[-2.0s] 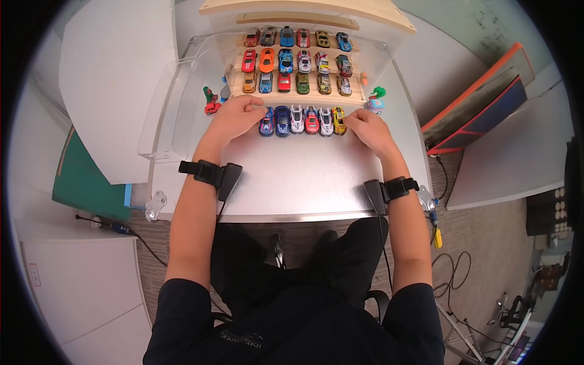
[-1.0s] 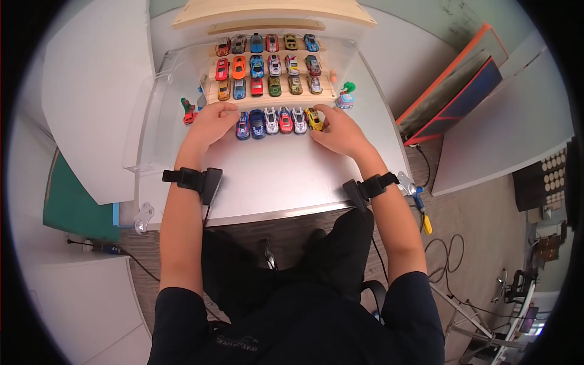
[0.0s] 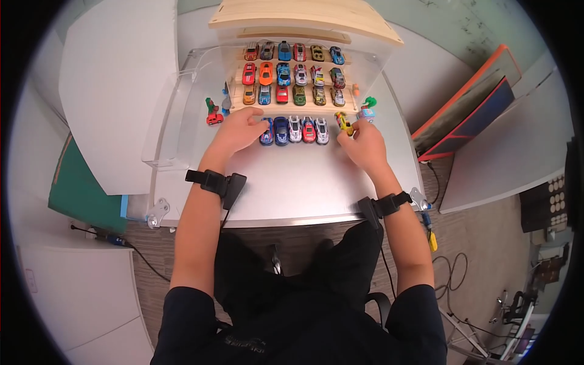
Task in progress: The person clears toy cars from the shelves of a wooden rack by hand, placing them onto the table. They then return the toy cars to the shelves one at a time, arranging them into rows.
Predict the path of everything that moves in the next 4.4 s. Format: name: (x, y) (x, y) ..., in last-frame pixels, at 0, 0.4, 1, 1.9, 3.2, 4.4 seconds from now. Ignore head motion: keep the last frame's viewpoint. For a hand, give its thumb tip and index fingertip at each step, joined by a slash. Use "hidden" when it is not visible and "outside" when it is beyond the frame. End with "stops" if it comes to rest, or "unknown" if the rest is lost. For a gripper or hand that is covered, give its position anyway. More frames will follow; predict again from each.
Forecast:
yellow toy race car: (344, 123) (335, 53) (337, 35) stops
white toy race car with black windows: (321, 130) (321, 130) (321, 130) (321, 130) hidden (268, 33)
left hand: (265, 124)/(260, 115) (266, 126)/(260, 117) (267, 121)/(259, 114) (272, 147)/(266, 116) (266, 36)/(258, 27) (253, 34)/(251, 27)
right hand: (342, 134)/(353, 133) (331, 62)/(343, 65) (333, 38)/(343, 40) (321, 144)/(325, 111) (299, 47)/(306, 45) (279, 43)/(287, 41)

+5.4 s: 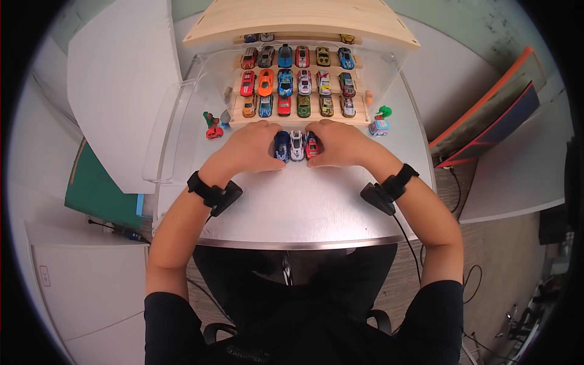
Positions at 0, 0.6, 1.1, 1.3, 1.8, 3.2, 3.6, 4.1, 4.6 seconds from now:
dark blue toy car: (282, 146) (292, 44) (290, 41) (288, 40) (286, 38) stops
red toy race car with blue and white markings: (311, 145) (328, 42) (325, 40) (324, 40) (322, 38) (324, 36) (324, 36) hidden hidden
white toy race car with red accents: (297, 145) (297, 145) (297, 145) (297, 145) (297, 145) (295, 145) (304, 124) (307, 35) (306, 34)
left hand: (280, 166)/(276, 130) (295, 60)/(280, 46) (296, 47)/(285, 45) (292, 52)/(282, 49) (286, 47)/(273, 44) (269, 80)/(267, 74) (259, 96)/(260, 92) (256, 103)/(256, 97) (257, 104)/(258, 98)
right hand: (314, 165)/(311, 132) (323, 58)/(333, 47) (331, 57)/(335, 49) (328, 53)/(331, 46) (329, 50)/(331, 43) (289, 162)/(312, 158) (301, 132)/(319, 130) (295, 36)/(308, 22) (292, 31)/(303, 19)

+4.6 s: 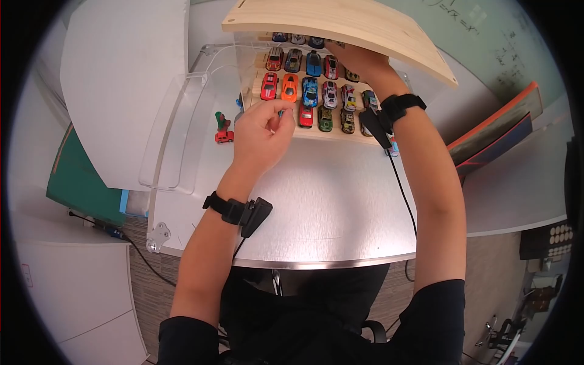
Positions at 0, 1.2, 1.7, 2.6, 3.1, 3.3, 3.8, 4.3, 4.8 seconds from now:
right hand: (327, 38)/(338, 28) (310, 50)/(325, 34) (310, 46)/(325, 38) (306, 43)/(322, 27) (342, 49)/(350, 45) (321, 76)/(329, 61) (313, 77)/(316, 59) (299, 75)/(306, 53) (288, 73)/(298, 54)

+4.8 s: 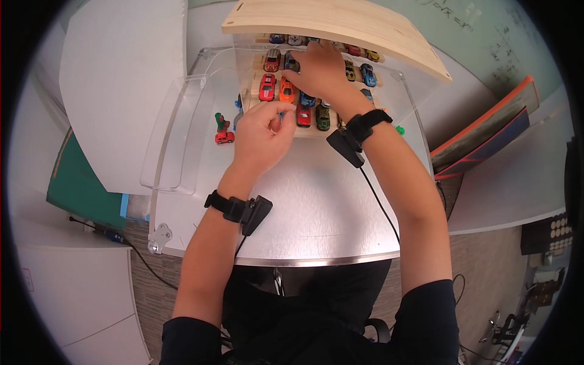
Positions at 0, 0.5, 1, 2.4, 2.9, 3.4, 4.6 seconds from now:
right hand: (286, 73)/(295, 55) (326, 72)/(333, 59) (326, 78)/(334, 57) (312, 79)/(318, 61) (308, 78)/(312, 56) (308, 75)/(315, 60) (365, 70)/(376, 58)

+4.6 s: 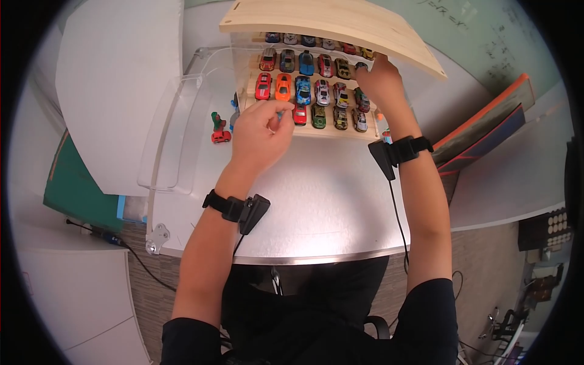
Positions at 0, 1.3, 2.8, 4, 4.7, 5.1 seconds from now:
right hand: (360, 68)/(371, 57) (358, 54)/(372, 60) (341, 75)/(352, 68) (348, 99)/(359, 106) (339, 126)/(355, 128) (338, 124)/(356, 128)

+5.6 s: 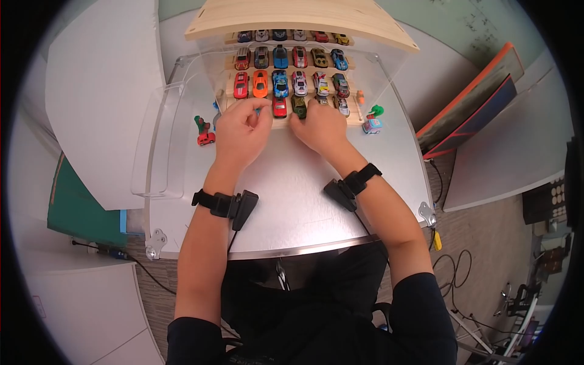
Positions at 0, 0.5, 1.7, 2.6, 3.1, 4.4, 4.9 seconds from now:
left hand: (268, 110)/(266, 106) (267, 110)/(265, 106) (267, 111)/(267, 105) (266, 111)/(267, 105) (279, 103)/(276, 96) (311, 63)/(297, 49) (311, 63)/(297, 49)
right hand: (293, 116)/(312, 116) (297, 117)/(313, 118) (293, 84)/(313, 88) (294, 57)/(307, 67) (343, 93)/(343, 98) (359, 111)/(356, 118) (358, 111)/(356, 118)

